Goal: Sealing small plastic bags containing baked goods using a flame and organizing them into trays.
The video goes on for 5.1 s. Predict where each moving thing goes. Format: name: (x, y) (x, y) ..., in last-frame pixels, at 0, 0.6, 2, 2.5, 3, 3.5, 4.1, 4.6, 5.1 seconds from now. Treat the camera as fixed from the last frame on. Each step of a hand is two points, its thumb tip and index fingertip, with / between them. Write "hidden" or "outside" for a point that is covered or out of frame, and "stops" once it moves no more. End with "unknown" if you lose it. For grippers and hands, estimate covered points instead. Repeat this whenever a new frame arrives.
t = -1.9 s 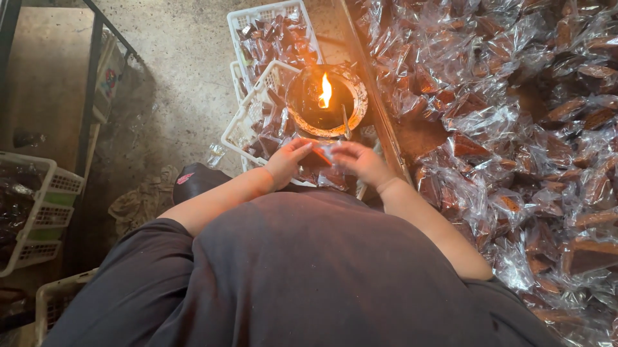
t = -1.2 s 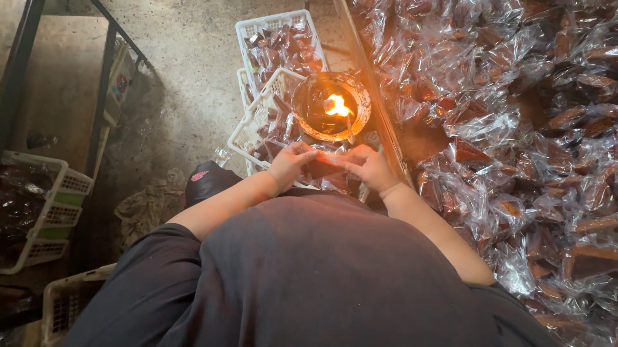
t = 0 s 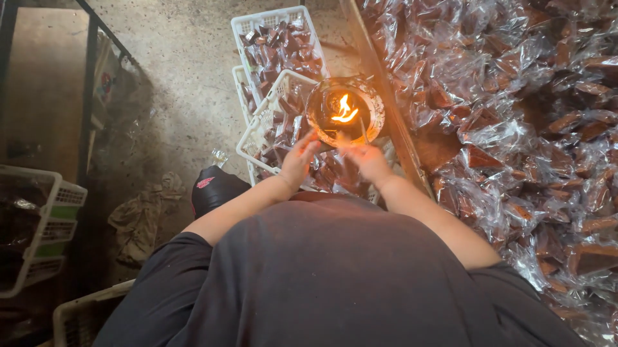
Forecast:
white plastic basket of wrapped cakes: (293, 133) (293, 133) (314, 149) (317, 146) (321, 149) stops
left hand: (316, 142)/(315, 130) (329, 166)/(330, 181) (277, 167)/(271, 179) (259, 175)/(252, 168) (276, 180)/(262, 175) (234, 174)/(219, 169) (227, 167)/(224, 168) (225, 167)/(221, 168) (219, 173)/(216, 171)
right hand: (342, 152)/(345, 155) (345, 132)/(350, 141) (370, 188)/(384, 192) (369, 182)/(366, 188) (371, 177)/(378, 171) (421, 182)/(441, 163) (423, 183)/(440, 170) (419, 178)/(435, 166) (419, 179)/(435, 166)

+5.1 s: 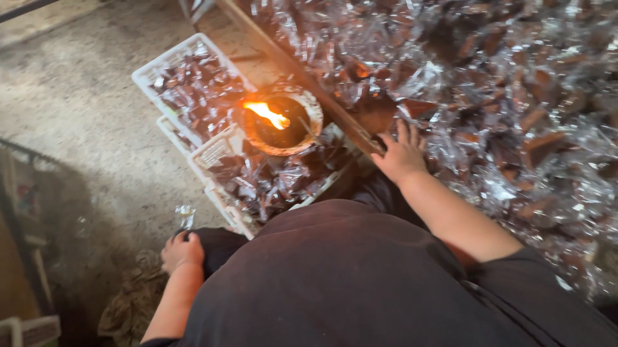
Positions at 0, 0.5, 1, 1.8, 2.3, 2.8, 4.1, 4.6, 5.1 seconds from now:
brown cake slice in clear bag: (417, 109) (417, 109) (396, 78) (305, 181) (302, 188) (298, 184) (300, 195) (300, 184) (291, 186)
left hand: (190, 233)/(185, 232) (205, 247)/(190, 246) (210, 260)/(196, 254) (300, 178)/(305, 181) (284, 185)/(285, 180) (278, 187)/(269, 176) (287, 191)/(284, 190) (304, 203)/(291, 191) (296, 209)/(286, 206)
right hand: (372, 154)/(379, 136) (392, 129)/(407, 112) (399, 88)/(400, 69) (319, 191)/(312, 154) (321, 155)/(322, 137) (317, 172)/(319, 148) (307, 178)/(298, 172) (292, 168)/(297, 177) (295, 161)/(285, 152)

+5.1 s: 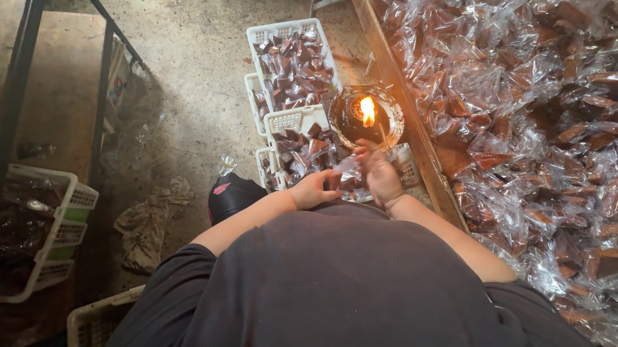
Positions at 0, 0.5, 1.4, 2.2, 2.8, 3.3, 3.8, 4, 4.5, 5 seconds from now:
brown cake slice in clear bag: (491, 159) (491, 159) (491, 159) (491, 159) (451, 136) (341, 175) (346, 181) (338, 178) (334, 181) (357, 160)
left hand: (341, 197)/(332, 191) (326, 165)/(335, 160) (330, 176)/(334, 169) (331, 178)/(330, 167) (337, 177)/(341, 167) (343, 189)/(339, 173) (343, 188)/(342, 183) (334, 176)/(330, 171) (340, 197)/(337, 186) (309, 157)/(311, 140)
right hand: (364, 152)/(359, 140) (330, 181)/(330, 181) (346, 167)/(342, 169) (448, 165)/(464, 155) (455, 153)/(454, 147) (350, 189)/(353, 167) (348, 182)/(352, 164) (354, 175)/(356, 175) (333, 174)/(331, 176) (353, 154)/(352, 158)

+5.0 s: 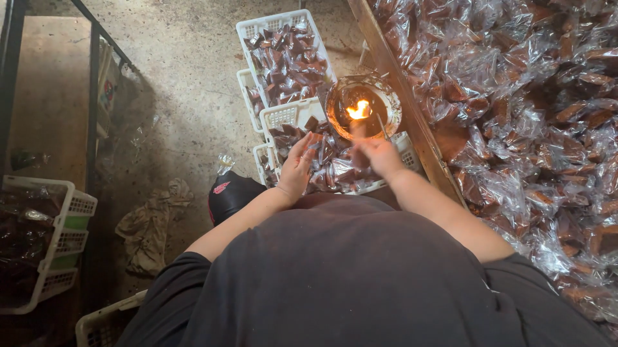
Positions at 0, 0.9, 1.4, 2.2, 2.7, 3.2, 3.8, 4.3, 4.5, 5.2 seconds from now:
brown cake slice in clear bag: (359, 152) (342, 177) (344, 169) (344, 169) (344, 169) (344, 169) (344, 169) hidden hidden hidden
brown cake slice in clear bag: (478, 143) (478, 143) (478, 143) (478, 143) (478, 143) (476, 132) (449, 124) (378, 158) (373, 152) (377, 155)
thin metal rod: (381, 126) (381, 126) (380, 126) (386, 106) (390, 124) (387, 130) stops
left hand: (311, 151)/(312, 134) (339, 170)/(343, 154) (317, 168)/(313, 154) (272, 192)/(262, 187) (270, 192)/(261, 189) (265, 190)/(257, 188) (286, 154)/(276, 144) (371, 162)/(364, 153) (371, 163)/(362, 147) (359, 155)/(356, 157)
right hand: (355, 146)/(354, 150) (347, 170)/(349, 181) (386, 134)/(382, 143) (395, 123)/(389, 131) (403, 133)/(394, 148) (466, 140)/(484, 134) (471, 112)/(463, 117) (386, 160)/(399, 126) (413, 129)/(416, 120) (396, 142)/(406, 115)

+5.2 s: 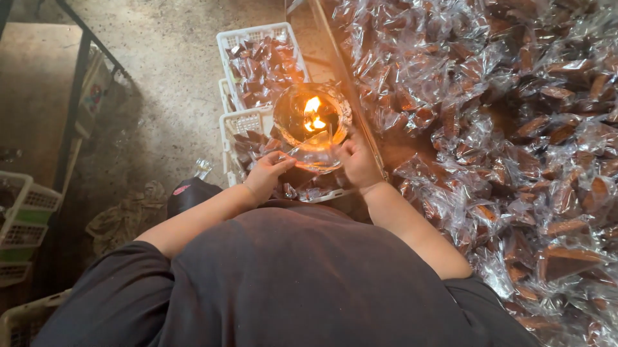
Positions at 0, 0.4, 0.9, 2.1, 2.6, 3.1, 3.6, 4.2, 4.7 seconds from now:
brown cake slice in clear bag: (311, 161) (305, 171) (315, 167) (303, 177) (304, 176) hidden hidden hidden hidden
brown cake slice in clear bag: hidden hidden hidden (393, 120) (396, 127) (344, 143) (311, 170) (308, 167) (308, 161)
left hand: (294, 160)/(293, 162) (292, 159)/(291, 162) (317, 180)/(314, 172) (307, 166)/(307, 169) (294, 172)/(292, 166) (306, 175)/(297, 146) (310, 185)/(309, 165) (303, 168)/(311, 168) (299, 169)/(293, 154)
right hand: (332, 148)/(342, 121) (317, 173)/(319, 169) (355, 136)/(351, 143) (340, 146)/(337, 148) (379, 135)/(399, 121) (356, 133)/(354, 132) (309, 192)/(306, 156) (310, 191)/(309, 157) (343, 139)/(355, 132)

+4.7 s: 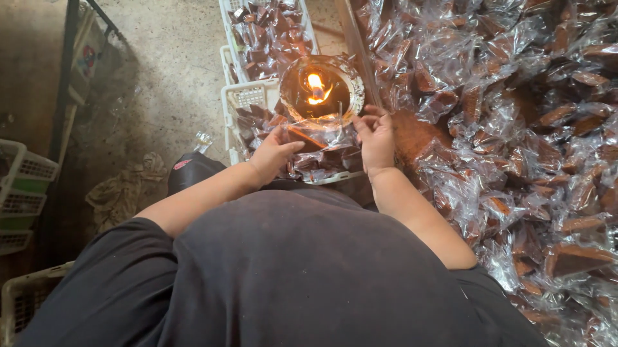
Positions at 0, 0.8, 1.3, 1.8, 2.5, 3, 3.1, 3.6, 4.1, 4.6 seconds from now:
brown cake slice in clear bag: (315, 139) (315, 153) (318, 148) (324, 155) (326, 142) (317, 164) (309, 161) (304, 145) (306, 149) (322, 158)
left hand: (304, 147)/(298, 131) (307, 144)/(303, 143) (310, 152)/(314, 140) (335, 177)/(329, 171) (327, 153)/(330, 154) (313, 156)/(313, 145) (305, 151)/(305, 145) (298, 144)/(289, 146) (301, 140)/(298, 139) (326, 180)/(321, 158)
right hand: (353, 117)/(367, 109) (324, 132)/(322, 117) (328, 145)/(328, 146) (326, 139)/(323, 138) (331, 135)/(331, 134) (336, 134)/(334, 141) (377, 106)/(379, 106) (397, 115)/(412, 108) (318, 153)/(316, 147) (331, 138)/(335, 146)

